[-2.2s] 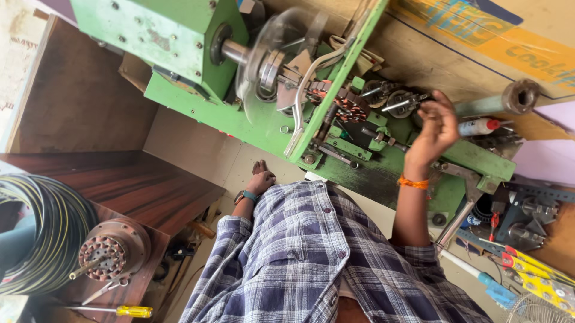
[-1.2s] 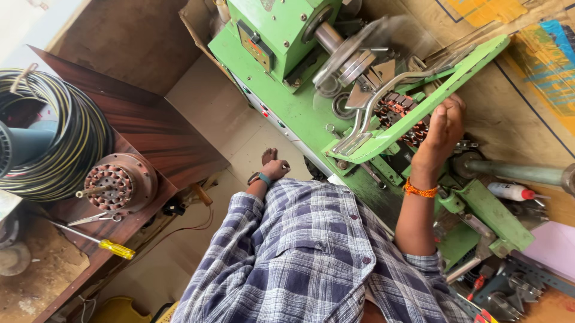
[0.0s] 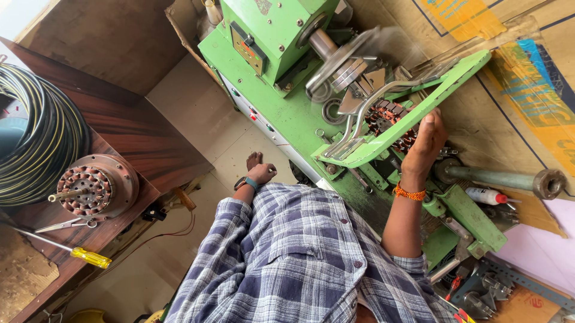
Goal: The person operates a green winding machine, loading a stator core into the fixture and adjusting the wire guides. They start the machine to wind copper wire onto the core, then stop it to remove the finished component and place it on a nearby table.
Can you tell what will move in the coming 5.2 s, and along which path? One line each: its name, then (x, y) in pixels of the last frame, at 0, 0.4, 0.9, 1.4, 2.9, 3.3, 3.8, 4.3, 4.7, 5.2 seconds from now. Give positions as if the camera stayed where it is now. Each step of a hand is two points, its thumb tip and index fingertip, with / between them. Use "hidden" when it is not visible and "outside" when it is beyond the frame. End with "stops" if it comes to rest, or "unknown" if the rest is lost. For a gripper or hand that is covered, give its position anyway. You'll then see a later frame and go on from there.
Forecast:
copper-wound stator core with shaft: (393, 124) (392, 123) (386, 118) (367, 107) (367, 107) (367, 107) (367, 107) (368, 126) (373, 135) (371, 135)
steel clamp lever handle: (446, 269) (446, 269) (446, 269) (446, 269) (429, 255) (446, 267) (379, 168) stops
left hand: (278, 171)/(277, 170) (279, 171)/(278, 169) (235, 118)/(249, 119) (81, 43)/(102, 28) (295, 148)/(304, 131) (287, 156)/(298, 141) (294, 162)/(298, 145) (291, 160)/(308, 141) (285, 127)/(289, 114) (258, 81)/(277, 93)
right hand: (432, 116)/(411, 114) (433, 116)/(412, 114) (427, 110)/(410, 106) (488, 233)/(486, 231) (438, 290)/(419, 289) (453, 287)/(439, 288) (503, 214)/(497, 208) (369, 135)/(390, 112) (367, 136)/(383, 125) (360, 136)/(381, 127)

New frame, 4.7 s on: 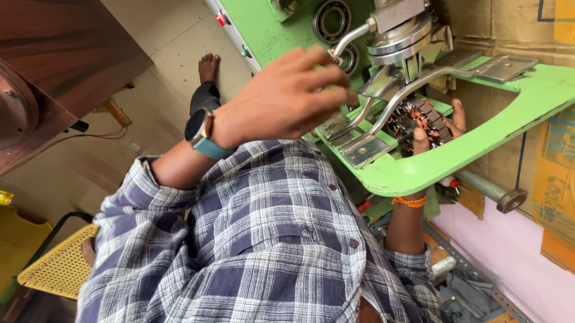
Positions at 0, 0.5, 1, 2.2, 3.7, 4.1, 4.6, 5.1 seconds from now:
copper-wound stator core with shaft: (420, 125) (414, 119) (418, 117) (418, 117) (434, 103) (431, 101) (437, 107) (446, 116)
curved metal wire-guide flyer arm: (341, 47) (341, 47) (341, 47) (364, 52) (411, 5) stops
left hand: (335, 112)/(348, 96) (297, 7)/(317, 31) (319, 72)/(316, 90) (329, 41)/(326, 56) outside outside (204, 42)/(196, 29) (237, 69)/(237, 68)
right hand: (416, 126)/(431, 110) (410, 127)/(430, 114) (431, 187)/(449, 172) (449, 180)/(458, 173) (432, 113)/(455, 102) (433, 105)/(456, 99) (436, 106)/(461, 102) (449, 133)/(492, 118)

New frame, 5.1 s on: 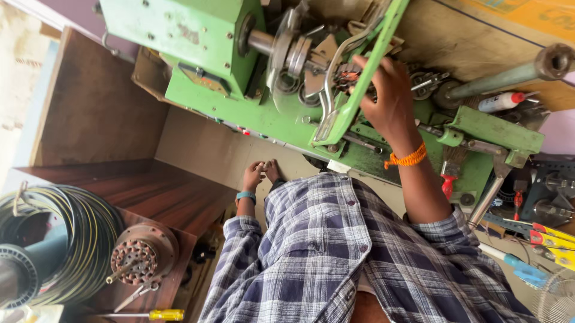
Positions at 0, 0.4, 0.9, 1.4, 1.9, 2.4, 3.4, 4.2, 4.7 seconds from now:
copper-wound stator core with shaft: (358, 81) (385, 85) (383, 78) (380, 69) (383, 74) (380, 75) (374, 72) (378, 78) (382, 80)
left hand: (264, 160)/(266, 160) (274, 157)/(277, 156) (292, 172)/(290, 169) (289, 177)/(288, 176) (294, 175)/(289, 173) (296, 176)/(293, 173) (297, 173)/(295, 170) stops
right hand: (350, 90)/(356, 59) (422, 104)/(420, 88) (425, 98)/(425, 87) (401, 88)/(399, 67) (400, 90)/(398, 65) (415, 60)/(394, 58) (411, 61)/(393, 59) (416, 71)/(388, 61) (424, 83)/(410, 67)

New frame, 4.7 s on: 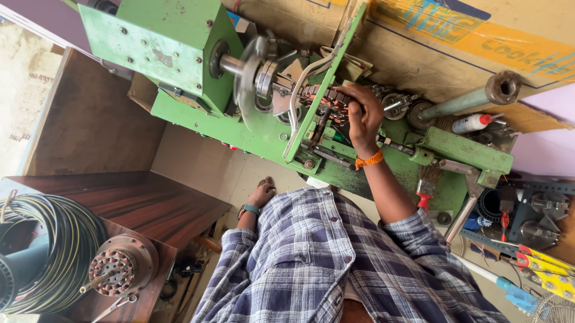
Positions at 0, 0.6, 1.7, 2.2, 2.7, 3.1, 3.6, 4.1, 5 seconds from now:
copper-wound stator core with shaft: (327, 100) (325, 103) (323, 101) (329, 99) (323, 100) (324, 103) (324, 102) (328, 102) (307, 118)
left hand: (279, 187)/(277, 183) (281, 190)/(278, 187) (282, 188)/(279, 185) (282, 188)/(280, 184) (282, 186)/(279, 181) (282, 185)/(280, 183) (281, 185)/(281, 185) (281, 185)/(280, 184) (258, 199)/(257, 196)
right hand: (352, 102)/(342, 89) (336, 121)/(336, 107) (345, 115)/(340, 95) (347, 107)/(343, 92) (350, 103)/(337, 94) (361, 109)/(345, 99) (362, 120)/(365, 94) (365, 127)/(359, 100) (351, 77)/(341, 67)

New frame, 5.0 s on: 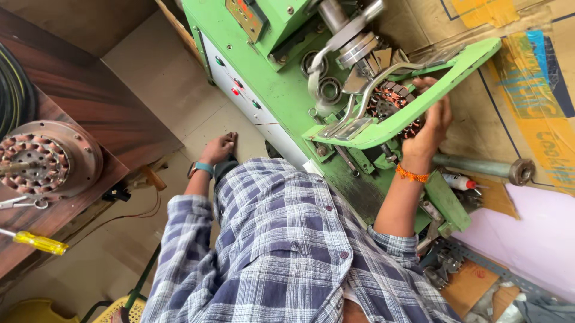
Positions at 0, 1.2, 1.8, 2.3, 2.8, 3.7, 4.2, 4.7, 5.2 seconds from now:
copper-wound stator core with shaft: (395, 108) (326, 29) stops
steel clamp lever handle: (423, 245) (423, 245) (423, 245) (423, 245) (423, 245) (423, 245) (423, 245) (386, 246) (394, 237)
curved metal wire-guide flyer arm: (315, 72) (264, 14) (233, 5) stops
left hand: (234, 143)/(233, 139) outside (268, 88)/(282, 69) (263, 74)/(268, 60) (275, 58)/(276, 53) (258, 61)/(260, 63) (246, 82)/(245, 84) (248, 100)/(256, 90) (229, 88)/(236, 87)
right hand: (436, 96)/(431, 81) (397, 185)/(402, 184) (334, 83)/(339, 71) (311, 72)/(315, 67) (298, 65)/(313, 74) (291, 55)/(298, 59) (409, 214)/(414, 215) (408, 262)/(402, 262) unknown

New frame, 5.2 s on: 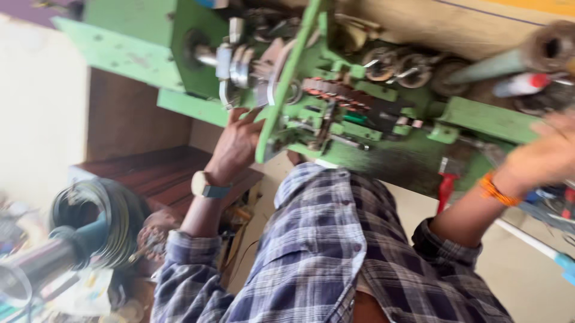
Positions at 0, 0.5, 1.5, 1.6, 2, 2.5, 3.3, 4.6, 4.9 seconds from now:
copper-wound stator core with shaft: (336, 94) (323, 79) (235, 210) (229, 215) (202, 229) (172, 247) (177, 233) (136, 236) (135, 244)
steel clamp lever handle: (550, 195) (533, 186) hidden hidden hidden hidden hidden hidden hidden
left hand: (260, 141)/(265, 136) (252, 203)/(256, 200) (194, 203)/(217, 178) (198, 226)/(208, 193) (178, 243)/(176, 221) (173, 240)/(170, 230) (180, 234)/(173, 222) (149, 296)/(148, 290) (140, 313)/(148, 283)

